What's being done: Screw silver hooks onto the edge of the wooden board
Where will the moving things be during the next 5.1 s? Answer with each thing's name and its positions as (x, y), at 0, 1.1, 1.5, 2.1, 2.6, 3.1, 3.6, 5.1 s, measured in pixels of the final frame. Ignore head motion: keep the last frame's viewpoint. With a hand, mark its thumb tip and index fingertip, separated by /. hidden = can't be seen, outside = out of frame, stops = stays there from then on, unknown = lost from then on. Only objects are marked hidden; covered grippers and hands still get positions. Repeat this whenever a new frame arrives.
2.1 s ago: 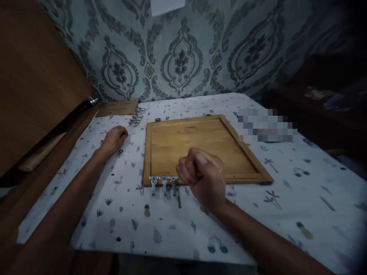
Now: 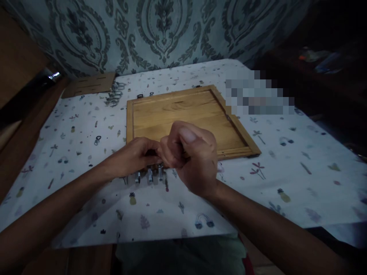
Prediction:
yellow and black screwdriver: hidden hidden hidden (184, 151) (185, 151) (184, 150) (186, 152) (167, 147)
left hand: (164, 159)/(162, 165) (151, 155)/(156, 161) (143, 163)/(158, 163) (145, 160)/(159, 164) (164, 182)/(159, 162) stops
right hand: (177, 128)/(181, 161) (176, 131)/(180, 162) (176, 128)/(182, 162) (174, 121)/(181, 158) (176, 121)/(182, 157) (174, 120)/(181, 157) (175, 122)/(184, 157) (157, 116)/(170, 155)

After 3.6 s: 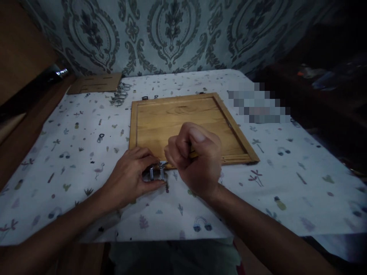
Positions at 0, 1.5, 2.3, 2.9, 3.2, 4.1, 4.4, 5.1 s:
yellow and black screwdriver: (193, 154) (175, 148) (158, 150) (171, 150) (166, 150) (170, 153) (174, 149) (169, 147)
right hand: (185, 124)/(189, 159) (168, 118)/(178, 155) (152, 137)/(159, 137) (163, 151)/(177, 143) (168, 149)/(163, 126) (161, 157)/(176, 147) (173, 145)/(171, 138) (165, 147)/(164, 138)

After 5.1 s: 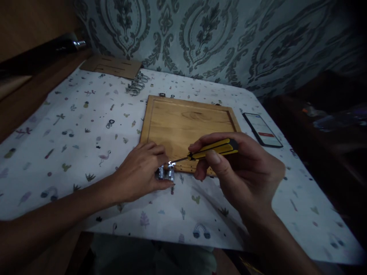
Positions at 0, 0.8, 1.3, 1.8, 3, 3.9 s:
yellow and black screwdriver: (206, 151) (202, 149) (201, 149) (201, 152) (210, 158) (200, 155)
right hand: (203, 150)/(201, 141) (201, 146)/(195, 131) (191, 154)/(197, 147) (183, 159)/(198, 158) (189, 157)/(204, 160) (193, 161)/(189, 146)

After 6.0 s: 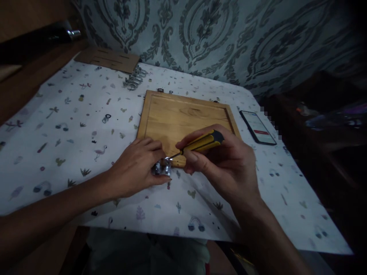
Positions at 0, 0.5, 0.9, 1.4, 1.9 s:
yellow and black screwdriver: (197, 145) (199, 150) (196, 146) (209, 151) (205, 150)
right hand: (182, 153)/(185, 144) (174, 156)/(188, 151) (179, 158)/(181, 149) (190, 155)/(194, 150) (186, 156)/(190, 150)

